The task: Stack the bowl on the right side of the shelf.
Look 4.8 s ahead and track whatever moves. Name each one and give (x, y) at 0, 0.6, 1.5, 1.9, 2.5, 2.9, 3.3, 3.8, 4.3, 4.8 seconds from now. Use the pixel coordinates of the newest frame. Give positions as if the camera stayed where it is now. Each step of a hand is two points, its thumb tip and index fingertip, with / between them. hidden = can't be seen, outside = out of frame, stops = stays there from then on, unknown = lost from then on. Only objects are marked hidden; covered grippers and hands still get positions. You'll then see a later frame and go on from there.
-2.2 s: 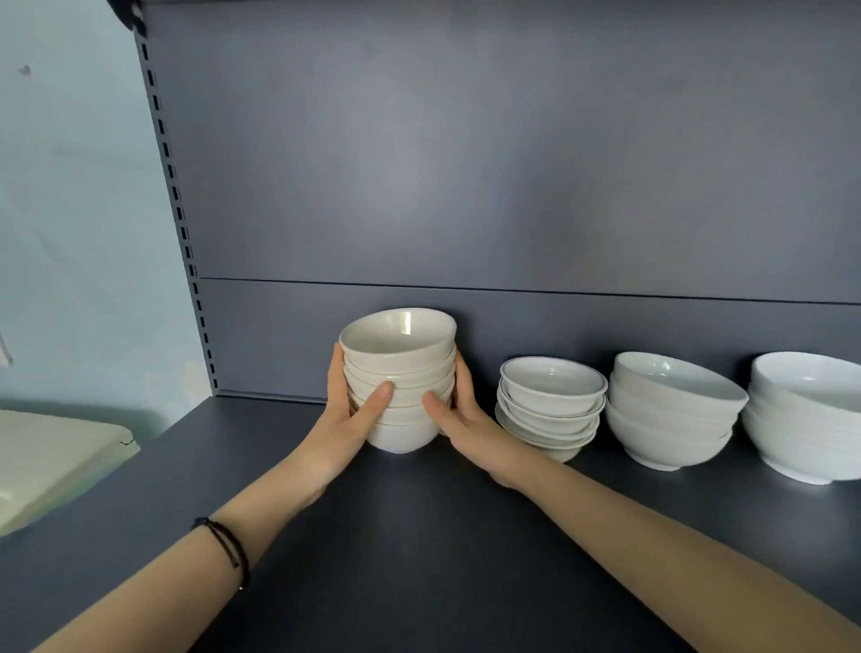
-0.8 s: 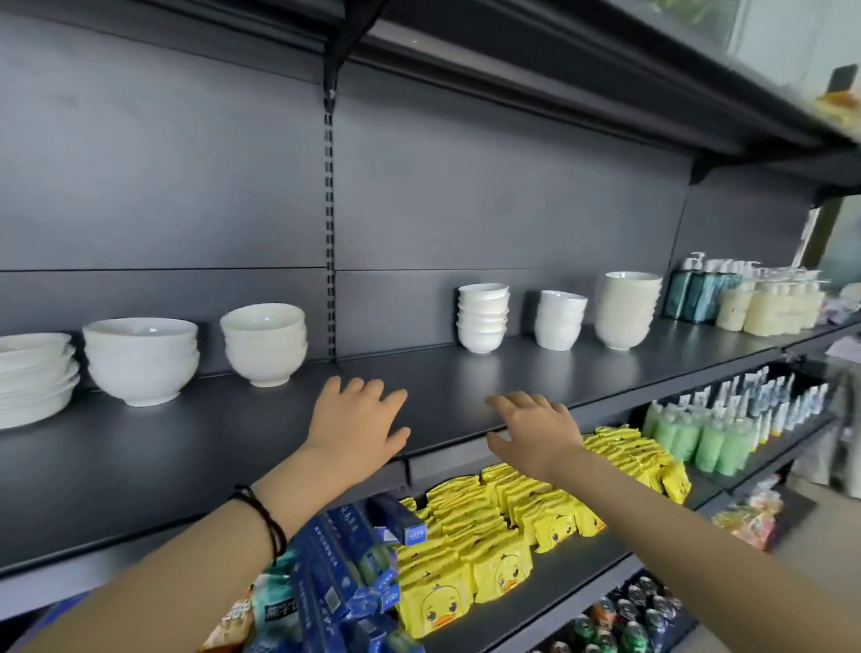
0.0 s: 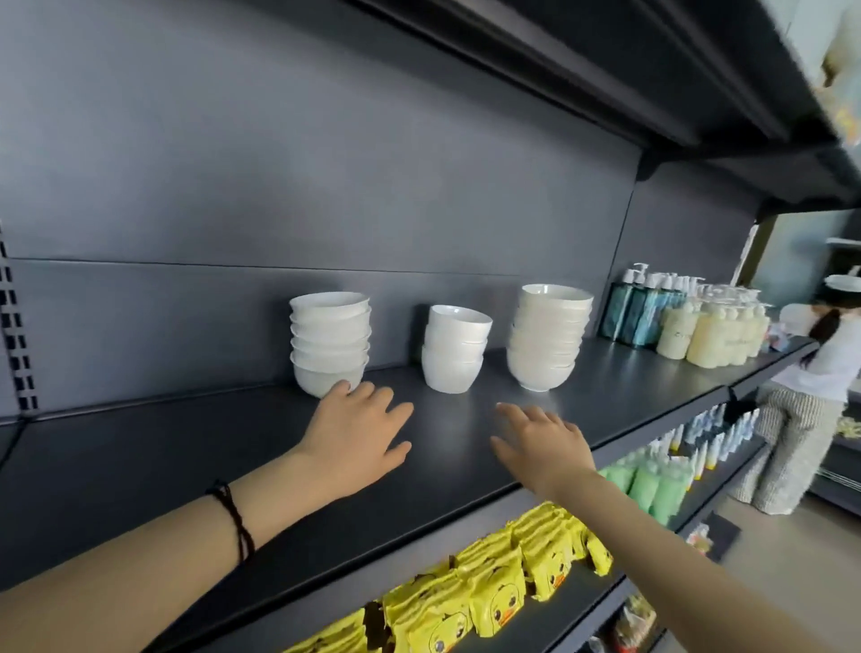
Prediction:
tall stack of cream bowls: (548, 338) (548, 338) (551, 333) (560, 328) (427, 363) (4, 469) hidden hidden hidden hidden
left hand: (404, 441)/(384, 426) (538, 377)/(523, 323) (568, 340)/(520, 306) (575, 333)/(530, 294) (467, 376)/(357, 293) (31, 510)/outside unknown
right hand: (492, 432)/(499, 397) (565, 378)/(583, 358) (568, 347)/(569, 305) (585, 340)/(574, 295) (467, 396)/(463, 292) (13, 546)/(126, 302) unknown

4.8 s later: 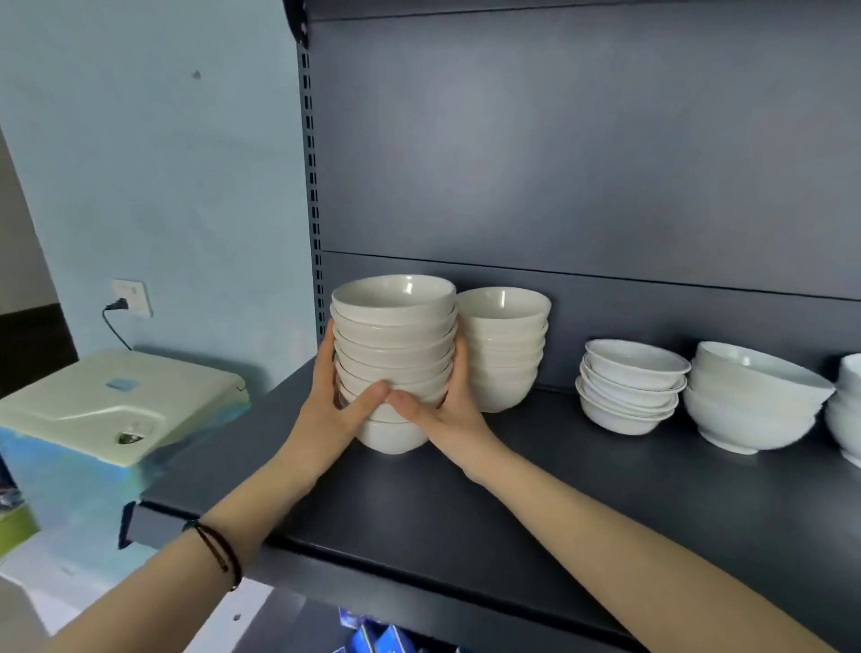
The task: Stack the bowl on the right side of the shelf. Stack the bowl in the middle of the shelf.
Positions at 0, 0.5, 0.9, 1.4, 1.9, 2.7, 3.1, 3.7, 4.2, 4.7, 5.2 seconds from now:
tall stack of cream bowls: (394, 364) (386, 325) stops
left hand: (393, 382)/(345, 312) (366, 341)/(347, 307) (367, 334)/(348, 307) (371, 334)/(351, 302) (364, 328)/(345, 303) (370, 349)/(341, 310) (334, 387)/(334, 379) (686, 503)/(653, 468) outside outside outside
right hand: (382, 394)/(449, 316) (362, 355)/(428, 298) (359, 340)/(427, 292) (360, 361)/(430, 298) (360, 354)/(420, 302) (372, 361)/(429, 315) (408, 409)/(412, 377) (781, 526)/(767, 499) outside outside outside

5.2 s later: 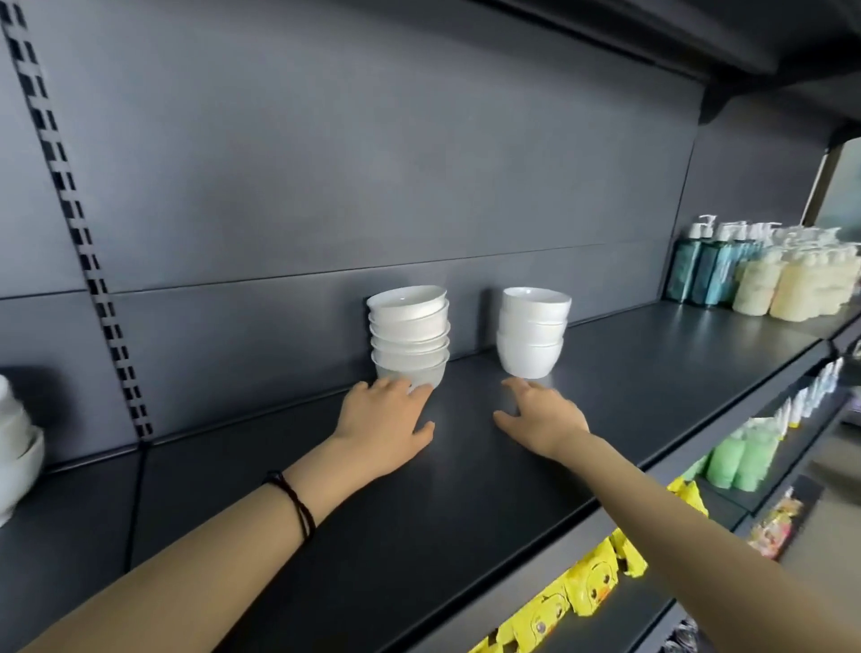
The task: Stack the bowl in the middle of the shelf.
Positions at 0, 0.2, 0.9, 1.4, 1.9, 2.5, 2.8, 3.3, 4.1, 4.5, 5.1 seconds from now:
stack of three deep white bowls: (531, 333) (531, 333) (531, 331) (525, 340) (406, 388) outside hidden hidden hidden hidden hidden
left hand: (437, 412)/(428, 383) (489, 390)/(482, 350) (539, 305)/(505, 294) (528, 314)/(500, 306) (409, 351)/(363, 336) unknown
right hand: (497, 409)/(505, 380) (532, 381)/(547, 367) (548, 319)/(545, 294) (546, 318)/(538, 291) (442, 360)/(422, 308) outside unknown

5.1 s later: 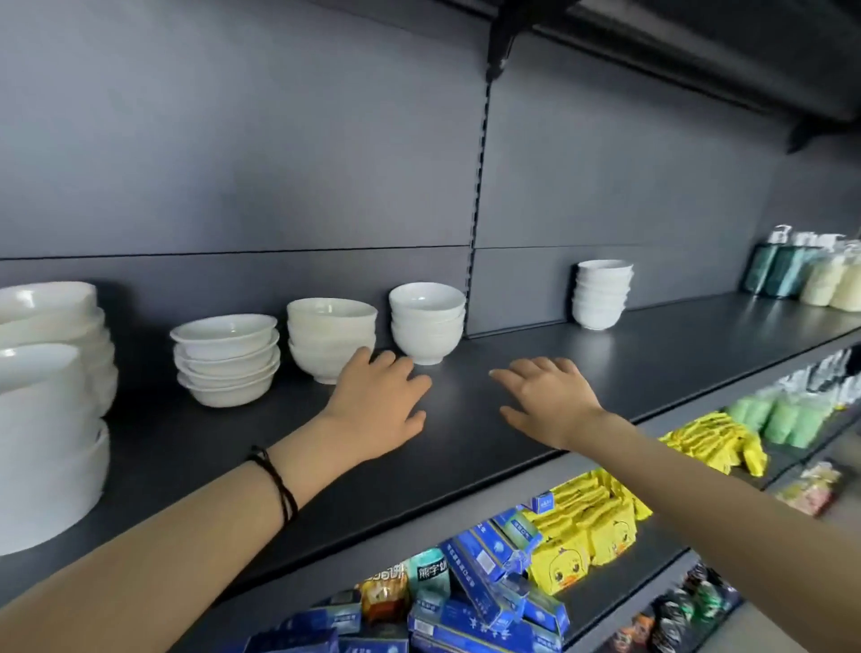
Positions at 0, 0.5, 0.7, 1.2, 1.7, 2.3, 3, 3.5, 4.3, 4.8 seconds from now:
stack of five small white bowls: (601, 295) (601, 295) (601, 295) (601, 295) (601, 295) (600, 294) (606, 293) (609, 294) (547, 316) (431, 381)
left hand: (428, 405)/(423, 377) (573, 372)/(566, 341) (608, 368)/(595, 339) (619, 328)/(604, 306) (625, 271)/(575, 272) (620, 271)/(591, 267) (628, 270)/(595, 265) (635, 270)/(598, 265) (581, 279)/(533, 272) (463, 333)/(384, 321)
right hand: (497, 404)/(491, 363) (635, 380)/(627, 345) (664, 373)/(653, 339) (658, 346)/(649, 318) (636, 276)/(630, 267) (627, 272)/(608, 267) (632, 277)/(614, 267) (646, 276)/(614, 263) (598, 285)/(548, 265) (489, 341)/(440, 303)

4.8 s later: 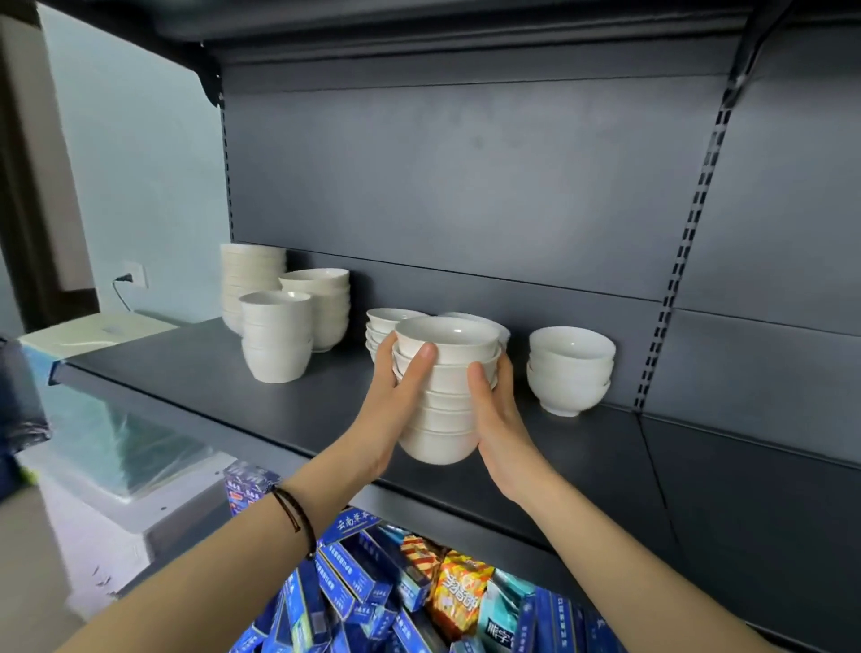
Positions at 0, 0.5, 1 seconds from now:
stack of five small white bowls: (443, 389) (391, 375) (372, 355)
left hand: (437, 344)/(417, 323) (374, 340)/(372, 321) (321, 336)/(324, 321)
right hand: (462, 361)/(478, 326) (398, 350)/(425, 322) (381, 329)/(404, 311)

